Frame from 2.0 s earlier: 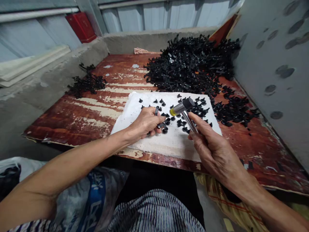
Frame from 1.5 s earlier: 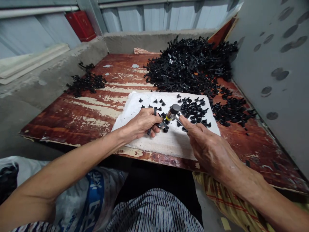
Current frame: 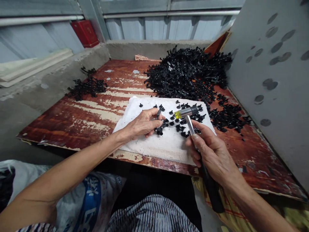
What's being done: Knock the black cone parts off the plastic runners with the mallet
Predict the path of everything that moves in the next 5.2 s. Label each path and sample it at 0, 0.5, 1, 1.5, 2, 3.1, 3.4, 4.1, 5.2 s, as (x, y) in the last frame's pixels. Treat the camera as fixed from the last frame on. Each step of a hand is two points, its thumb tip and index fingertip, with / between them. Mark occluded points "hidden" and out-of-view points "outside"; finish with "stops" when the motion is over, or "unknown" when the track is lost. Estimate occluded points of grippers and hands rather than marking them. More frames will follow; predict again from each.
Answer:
mallet with yellow tip and black handle: (192, 131) (191, 131) (191, 131) (190, 130) (190, 130) (177, 124) (173, 122) (186, 129) (186, 134)
black branched plastic runner: (158, 126) (153, 129) (154, 137) (156, 137) (156, 137) (155, 136) (155, 136) (149, 133) (158, 150)
left hand: (162, 122)/(164, 120) (156, 125)/(154, 125) (161, 129)/(153, 136) (160, 127)/(155, 135) (162, 127)/(155, 135) (161, 129)/(152, 135) (160, 130)/(153, 135) (158, 126)/(158, 128) (166, 144)/(163, 149)

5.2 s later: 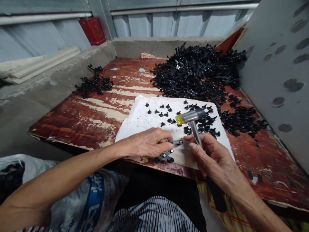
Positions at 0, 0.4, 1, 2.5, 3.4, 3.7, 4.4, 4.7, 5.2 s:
mallet with yellow tip and black handle: (197, 137) (199, 136) (201, 135) (210, 137) (209, 137) (208, 137) (193, 125) (189, 121) (186, 104)
black branched plastic runner: (166, 153) (156, 141) (162, 138) (158, 132) (156, 129) (156, 130) (153, 128) stops
left hand: (175, 146)/(171, 152) (165, 136)/(166, 125) (171, 133)/(172, 123) (167, 126)/(165, 133) (165, 124)/(163, 129) (164, 124)/(162, 129) (165, 126)/(155, 129) (163, 126)/(154, 129) (161, 126)/(153, 130)
right hand: (189, 141)/(187, 143) (190, 140)/(187, 141) (192, 139)/(187, 141) (199, 139)/(194, 140) stops

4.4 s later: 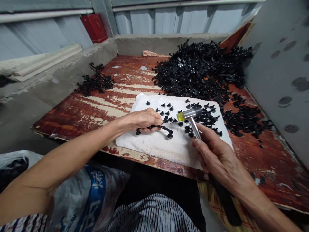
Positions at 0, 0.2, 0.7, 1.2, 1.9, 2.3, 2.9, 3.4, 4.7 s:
mallet with yellow tip and black handle: (195, 125) (190, 121) (187, 103) (183, 114) (225, 128) (229, 126) (233, 130) (237, 133) (241, 135)
black branched plastic runner: (154, 127) (154, 126) (155, 127) (156, 128) (111, 68) stops
black branched plastic runner: hidden hidden hidden hidden hidden hidden (169, 95) (206, 132) (194, 150)
left hand: (166, 125)/(156, 128) (164, 125)/(154, 128) (162, 125)/(154, 129) (162, 125)/(154, 130) (141, 76)/(141, 78) (175, 89)/(178, 90) (175, 81)/(172, 82) (208, 116)/(203, 120) (198, 138)/(188, 147)

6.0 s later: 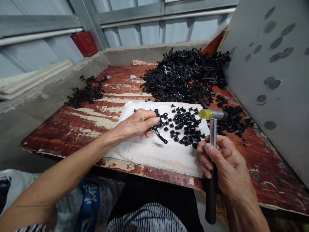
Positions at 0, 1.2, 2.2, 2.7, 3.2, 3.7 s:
black branched plastic runner: (158, 124) (160, 121) (147, 133) stops
left hand: (160, 121)/(157, 129) (162, 120)/(157, 126) (155, 125)/(150, 133) (153, 126)/(150, 132) (151, 126)/(150, 133) (150, 127)/(150, 134)

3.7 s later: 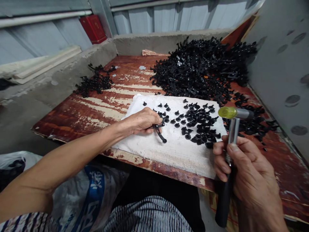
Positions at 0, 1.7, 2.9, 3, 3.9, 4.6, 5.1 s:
mallet with yellow tip and black handle: (232, 139) hidden (202, 135) (207, 139) (208, 143) (203, 138) (191, 121)
black branched plastic runner: (156, 127) (156, 126) (159, 119) (160, 118) stops
left hand: (161, 121)/(161, 128) (160, 123)/(157, 126) (167, 120)/(164, 123) (166, 118)/(162, 120) (167, 118)/(164, 120) (168, 119)/(164, 116) (167, 119)/(163, 117)

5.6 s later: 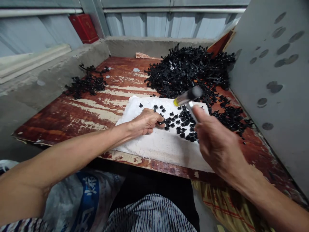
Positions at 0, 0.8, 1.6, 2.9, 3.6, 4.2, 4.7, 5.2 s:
mallet with yellow tip and black handle: (193, 113) (214, 137) (216, 137) (217, 137) (216, 137) (201, 125) (195, 126) (189, 126)
black branched plastic runner: (159, 120) (167, 135) (169, 137) (169, 137) (167, 138) (166, 136) stops
left hand: (165, 120)/(160, 120) (169, 126)/(167, 130) (173, 129)/(167, 133) (173, 128)/(168, 133) (171, 129)/(164, 134) (169, 129)/(162, 130) stops
right hand: (196, 129)/(186, 110) (215, 142)/(211, 127) (216, 140)/(211, 127) (217, 140)/(213, 128) (216, 141)/(211, 127) (202, 136)/(192, 115) unknown

